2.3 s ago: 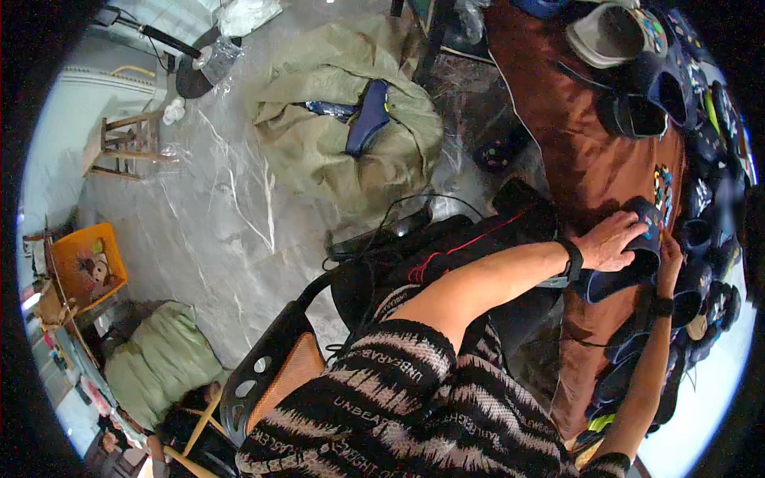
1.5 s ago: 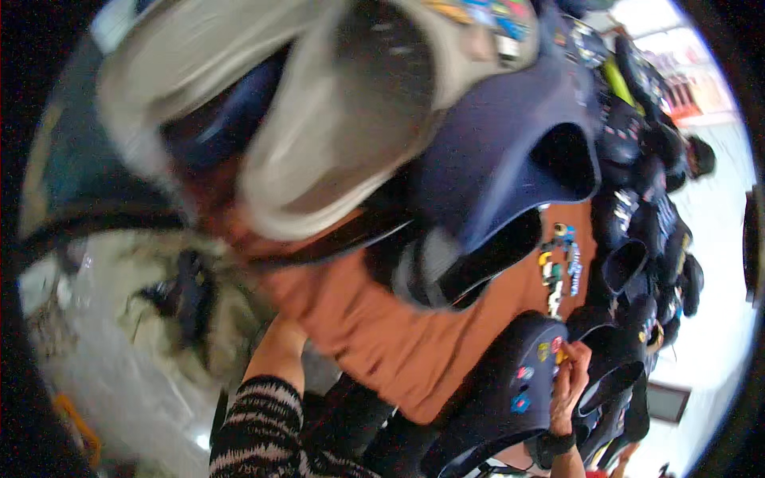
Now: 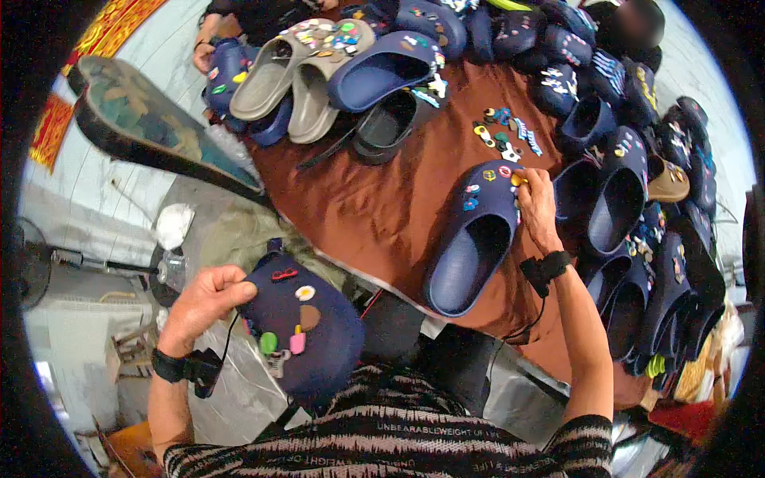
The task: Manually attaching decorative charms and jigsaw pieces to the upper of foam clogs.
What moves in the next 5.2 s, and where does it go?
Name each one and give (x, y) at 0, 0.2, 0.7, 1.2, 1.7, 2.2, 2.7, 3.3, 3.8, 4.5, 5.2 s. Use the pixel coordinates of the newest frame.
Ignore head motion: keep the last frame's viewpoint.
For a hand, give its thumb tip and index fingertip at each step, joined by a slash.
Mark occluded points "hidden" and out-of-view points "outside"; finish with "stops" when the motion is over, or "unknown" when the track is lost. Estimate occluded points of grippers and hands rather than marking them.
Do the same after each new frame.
navy clog with anchor charm: (475, 239) (475, 239) (475, 239) (466, 223) (473, 222) (482, 222) (477, 222) (477, 226) (459, 228) (478, 239) (474, 236)
navy clog with food charms: (302, 325) (319, 304) (453, 169) (435, 164) stops
left hand: (253, 290)/(239, 302) (229, 272)/(238, 289) (490, 141)/(483, 137) (482, 213)/(486, 206) (493, 224)/(499, 219) (509, 251)/(508, 248) (508, 251)/(505, 245) (512, 263)/(507, 255) (500, 294)/(503, 290) (477, 223)/(483, 212) (452, 231)/(469, 196)
right hand: (523, 183)/(517, 175) (526, 183)/(520, 173) (550, 169)/(548, 161) (564, 171)/(560, 154) (557, 169)/(555, 153) (570, 173)/(566, 153) (571, 169)/(570, 153) (567, 168)/(561, 154) (539, 168)/(534, 157) (514, 179)/(515, 178) (529, 189)/(525, 188)

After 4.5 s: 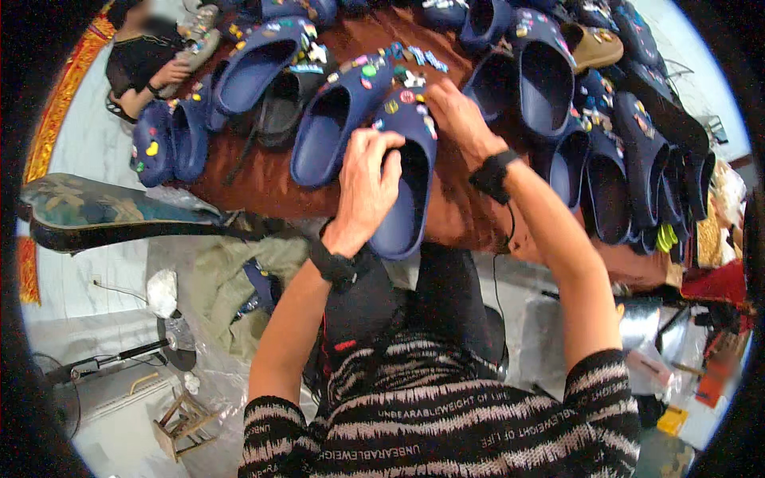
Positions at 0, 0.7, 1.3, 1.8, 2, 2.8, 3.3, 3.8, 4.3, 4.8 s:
navy clog with anchor charm: (404, 170) (403, 175) (409, 177) (408, 177) (408, 170) (406, 166) (414, 167) (410, 159) (321, 28) (321, 28)
left hand: (394, 154)/(395, 141) (380, 174)/(380, 134) (384, 175)/(379, 137) (388, 176)/(380, 139) (386, 166)/(380, 132) (384, 171)/(371, 138) (388, 173)/(374, 143) (388, 170)/(374, 138) (204, 121)/(633, 164) (259, 327)/(665, 305)
right hand: (427, 101)/(428, 99) (446, 103)/(444, 105) (435, 122)/(424, 115) (440, 128)/(439, 117) (439, 116)/(442, 107) (397, 113)/(392, 109) (386, 142)/(389, 133) (407, 105)/(415, 96) (434, 76)/(443, 76) (430, 74)/(438, 74)

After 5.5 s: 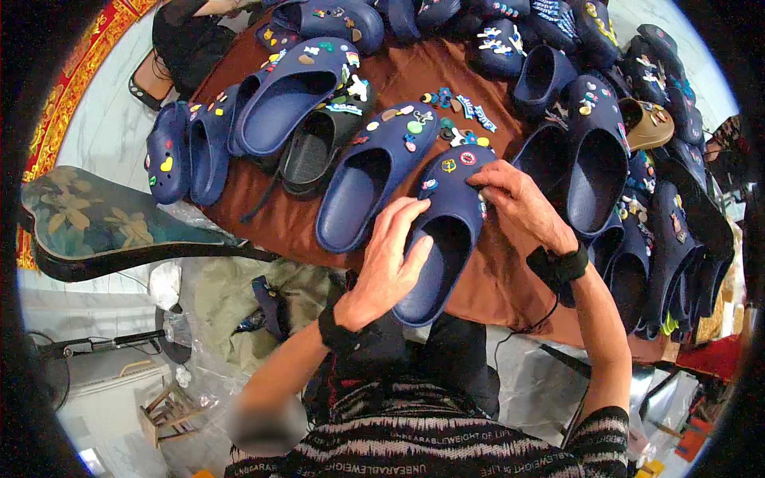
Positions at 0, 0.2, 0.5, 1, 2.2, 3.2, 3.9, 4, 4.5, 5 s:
blue and white Alice charm: (478, 115) (478, 115) (478, 115) (478, 115) (478, 115) (478, 115) (478, 115) (478, 115) (478, 115) (460, 107)
red and white ring charm: (469, 158) (469, 158) (469, 158) (469, 158) hidden hidden (475, 113) hidden hidden hidden
right hand: (484, 194)/(475, 183) (490, 207)/(481, 191) (492, 208)/(492, 197) (481, 149)/(480, 132) (470, 161)/(472, 160) (473, 168)/(477, 165) (476, 116)/(475, 115) (478, 115)/(477, 113) (485, 116)/(487, 115) (478, 123)/(482, 113)

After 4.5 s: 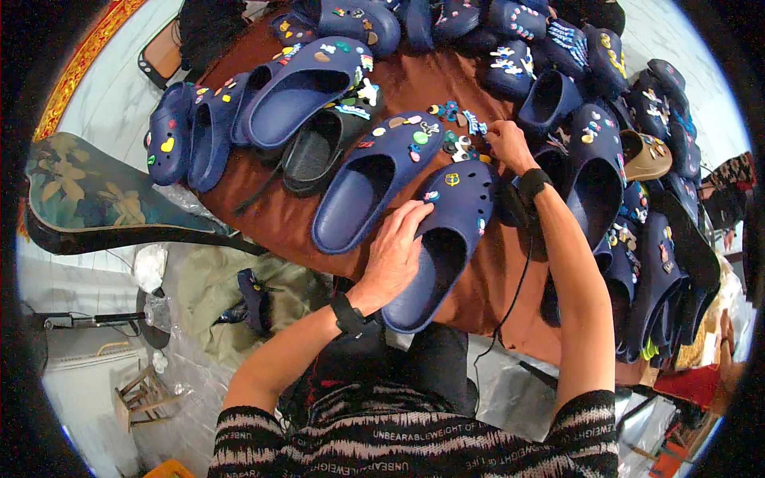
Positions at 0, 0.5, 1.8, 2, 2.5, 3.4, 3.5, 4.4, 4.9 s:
navy clog with anchor charm: (440, 244) hidden (443, 247) (438, 251) (441, 242) (441, 243) (441, 243) (418, 266) (437, 253)
blue and white Alice charm: (476, 124) (467, 123) (481, 183) (475, 200) (476, 190) (483, 189) (486, 188) (480, 193) (480, 193)
right hand: (486, 132)/(487, 131) (478, 139)/(482, 129) (486, 183)/(495, 172) (483, 191)/(485, 176) (485, 177)/(493, 175) (483, 187)/(489, 178) (477, 184)/(485, 178) (487, 160)/(492, 161) (477, 133)/(476, 126)

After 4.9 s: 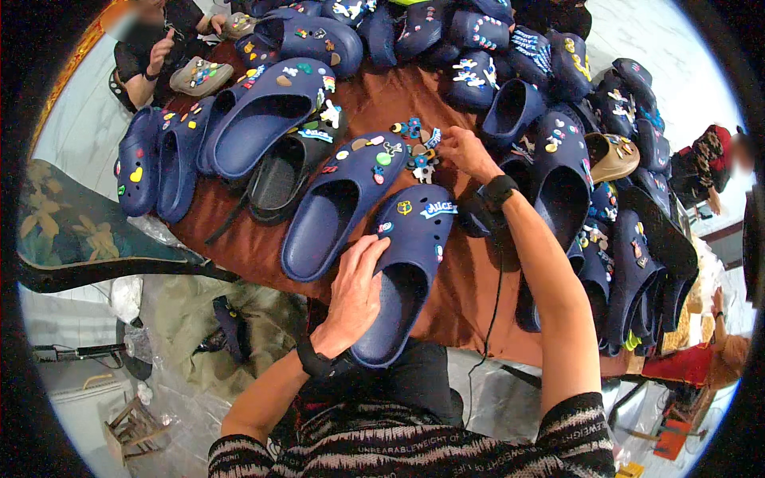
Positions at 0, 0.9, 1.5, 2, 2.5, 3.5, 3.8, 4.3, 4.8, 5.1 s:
right hand: (438, 148)/(437, 141) (415, 164)/(416, 150) (423, 192)/(428, 191) (423, 200)/(437, 190) (421, 204)/(440, 195) (438, 157)/(434, 149) (437, 152)/(426, 143) (433, 157)/(434, 149) (437, 160)/(435, 151) (459, 158)/(459, 170)

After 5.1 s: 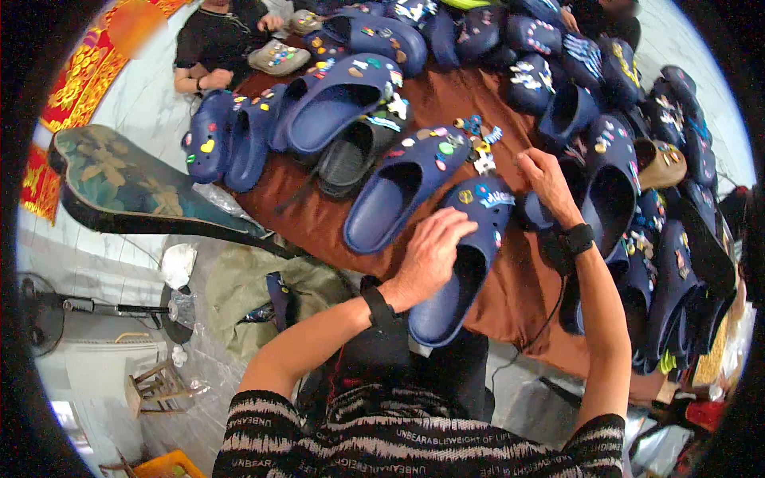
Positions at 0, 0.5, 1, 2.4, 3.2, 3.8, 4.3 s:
small pale gray charm: hidden (513, 224) (499, 223) (484, 224) (497, 222) stops
left hand: (448, 246)/(472, 223) (440, 247)/(464, 222) (440, 246)/(463, 223) (442, 246)/(465, 221) (440, 246)/(462, 223) (441, 245)/(463, 223) (443, 248)/(440, 202)
right hand: (518, 154)/(518, 167) (508, 222)/(506, 223) (494, 222)/(495, 228) (478, 226)/(497, 244) (486, 218)/(492, 230) (480, 223)/(498, 242) (490, 242)/(493, 237)

